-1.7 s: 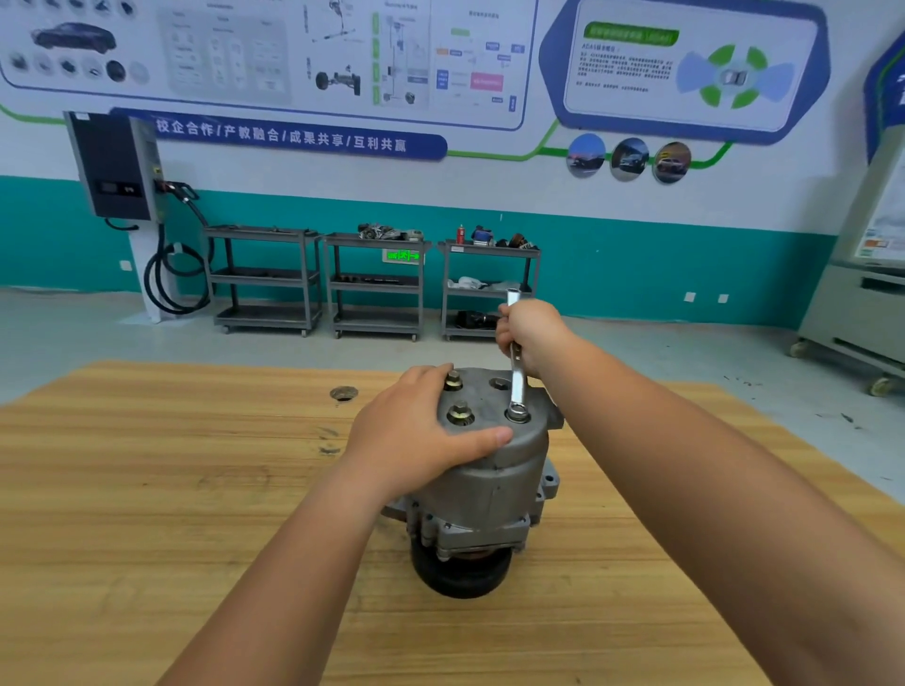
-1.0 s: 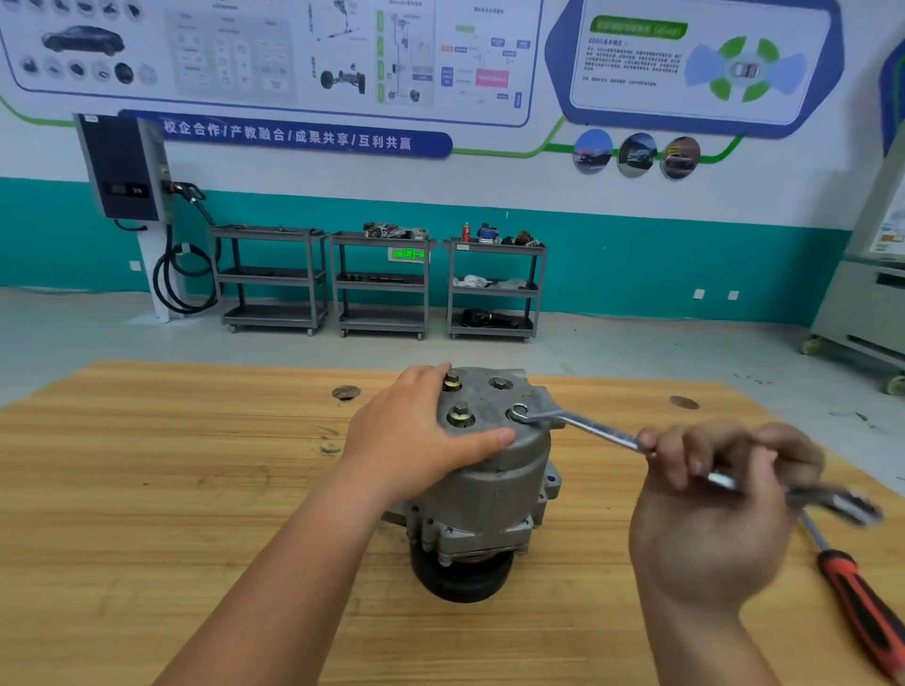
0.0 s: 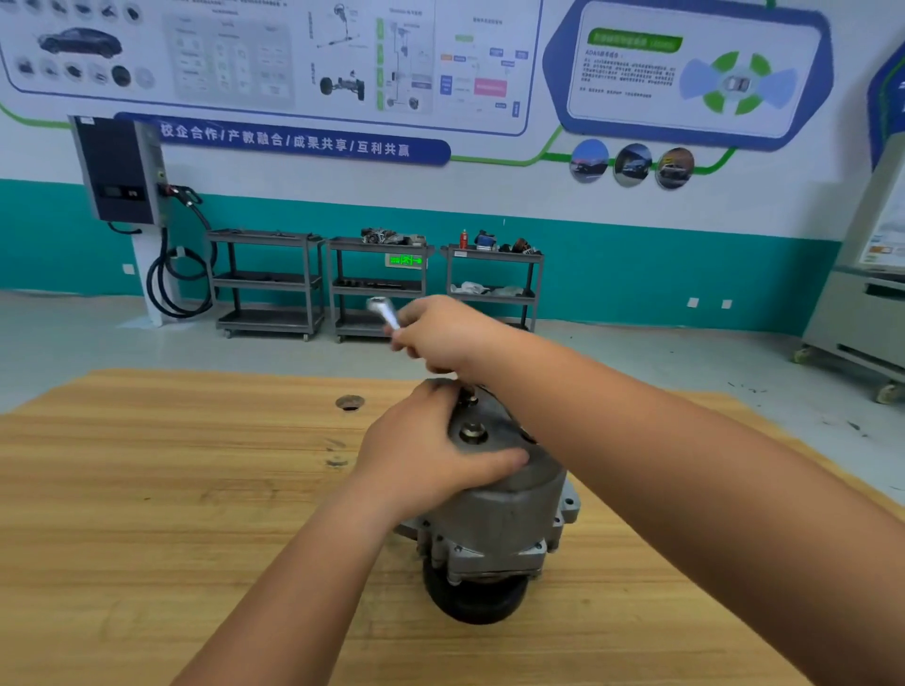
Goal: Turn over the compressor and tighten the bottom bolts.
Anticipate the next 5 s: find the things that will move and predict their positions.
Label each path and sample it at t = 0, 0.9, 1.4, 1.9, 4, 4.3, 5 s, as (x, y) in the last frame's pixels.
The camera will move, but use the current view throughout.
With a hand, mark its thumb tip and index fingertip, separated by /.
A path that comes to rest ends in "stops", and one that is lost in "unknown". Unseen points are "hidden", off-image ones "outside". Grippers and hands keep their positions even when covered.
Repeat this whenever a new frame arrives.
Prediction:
silver offset ring wrench: (403, 332) (684, 434) (459, 483) (422, 319) hidden (341, 244) (651, 373)
right hand: (395, 341)/(388, 345) (769, 396)/(773, 403) (340, 524)/(416, 534) (425, 337)/(411, 341) unknown

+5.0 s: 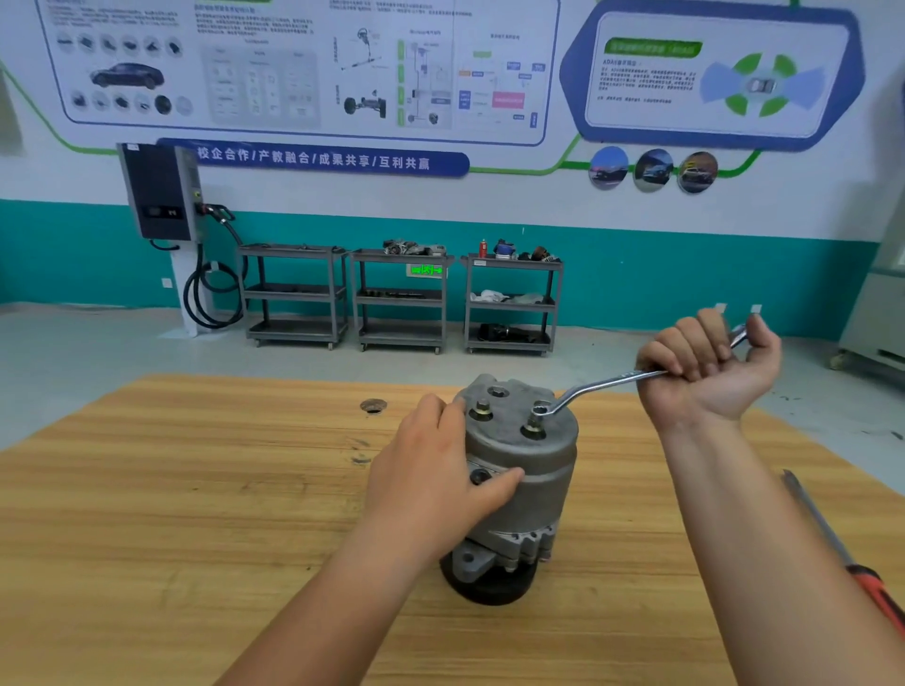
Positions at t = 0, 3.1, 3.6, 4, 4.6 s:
silver offset ring wrench: (648, 373) (390, 429) (503, 345) (572, 359) (466, 425)
brass hex bolt: (533, 424) hidden (534, 404) (537, 407) (527, 397)
left hand: (528, 459)/(471, 379) (538, 506)/(504, 464) (550, 524)/(521, 438) (525, 507)/(509, 434) (465, 475)/(459, 444)
right hand: (741, 315)/(720, 354) (348, 442)/(410, 459) (479, 317)/(468, 323) (587, 326)/(590, 325) (399, 451)/(351, 446)

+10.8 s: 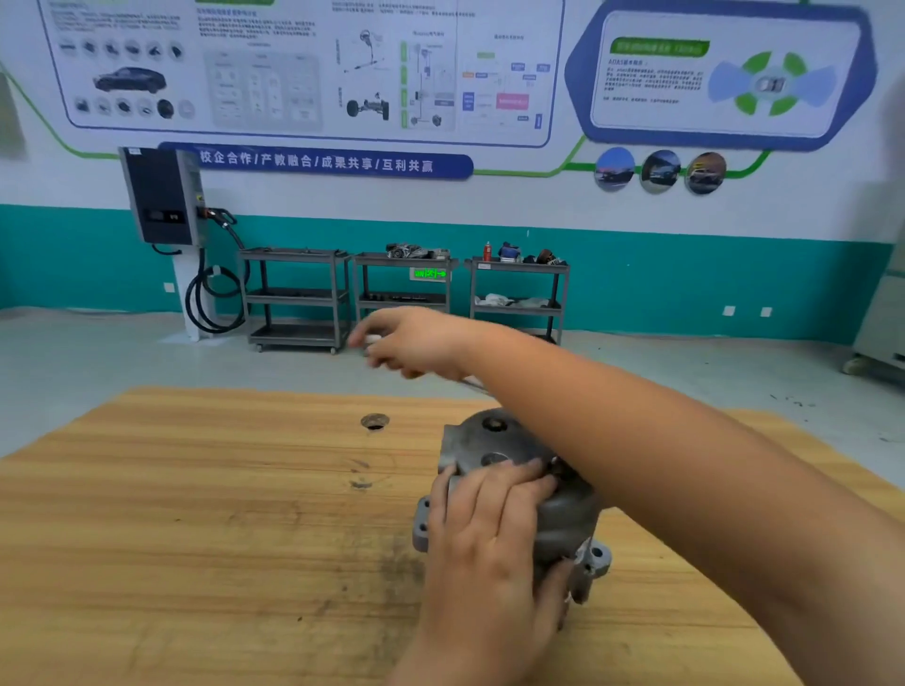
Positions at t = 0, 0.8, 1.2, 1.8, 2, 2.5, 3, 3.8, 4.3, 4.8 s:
silver offset ring wrench: (455, 373) (469, 369) (475, 367) (707, 410) (601, 368) (587, 362) (554, 363) (713, 443) (670, 427) (777, 438)

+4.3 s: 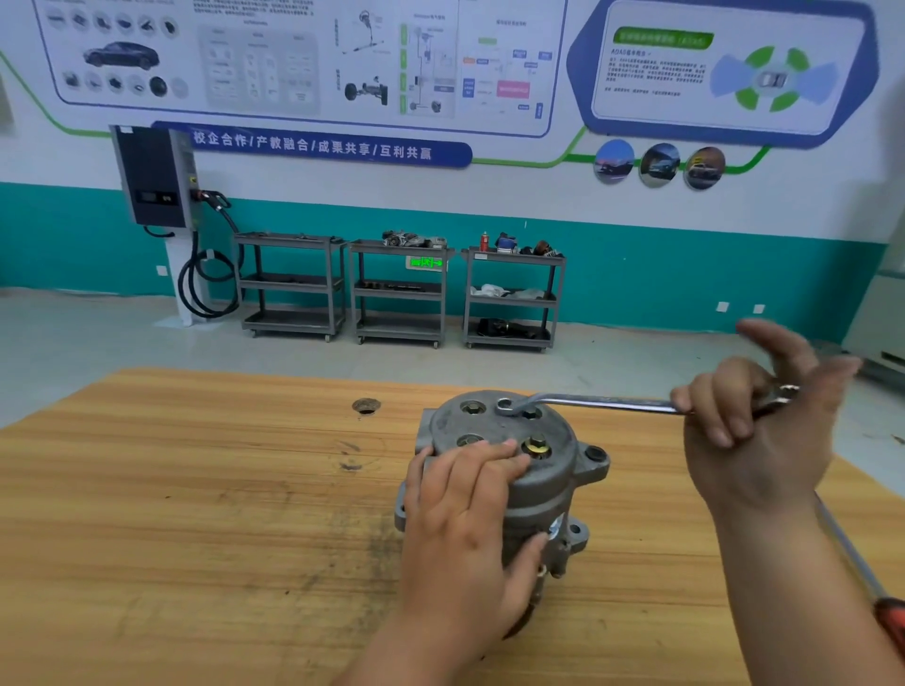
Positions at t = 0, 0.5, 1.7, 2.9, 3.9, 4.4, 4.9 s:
silver offset ring wrench: (648, 406) (749, 416) (670, 397) (691, 424) (645, 384) (645, 382) (737, 487)
brass hex bolt: (536, 447) (536, 447) (536, 447) (536, 447) (542, 445) (542, 447) (552, 462)
right hand: (861, 354)/(731, 335) (890, 396)/(838, 417) (793, 358)/(780, 382) (826, 392)/(813, 428) (725, 315)/(739, 348) (725, 309)/(743, 339) (893, 456)/(882, 504)

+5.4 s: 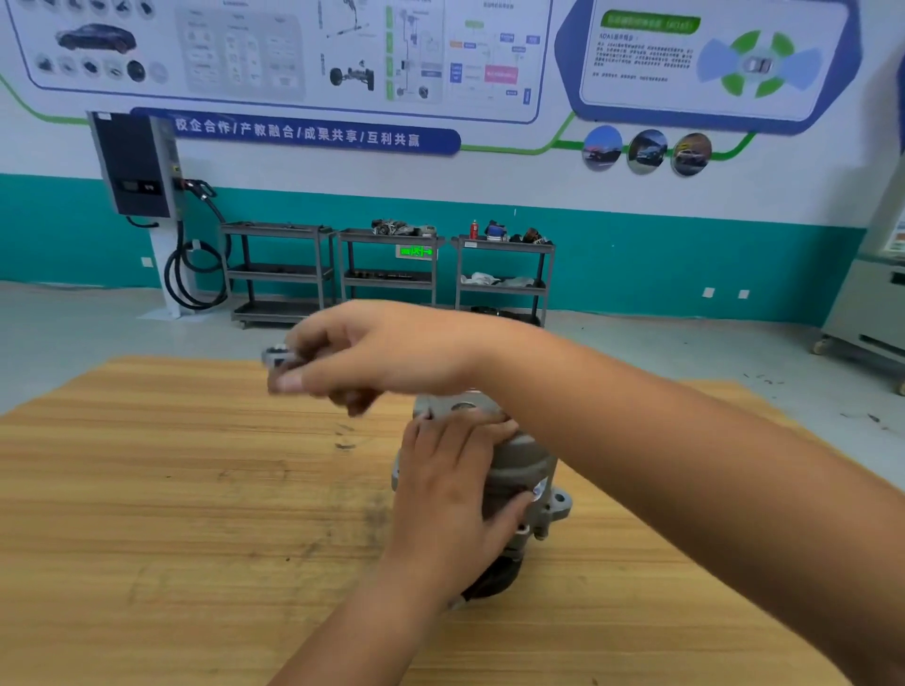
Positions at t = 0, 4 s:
silver offset ring wrench: (318, 364) (482, 348)
left hand: (525, 489)/(510, 427) (502, 472)/(472, 407)
right hand: (285, 381)/(299, 390) (451, 316)/(436, 323)

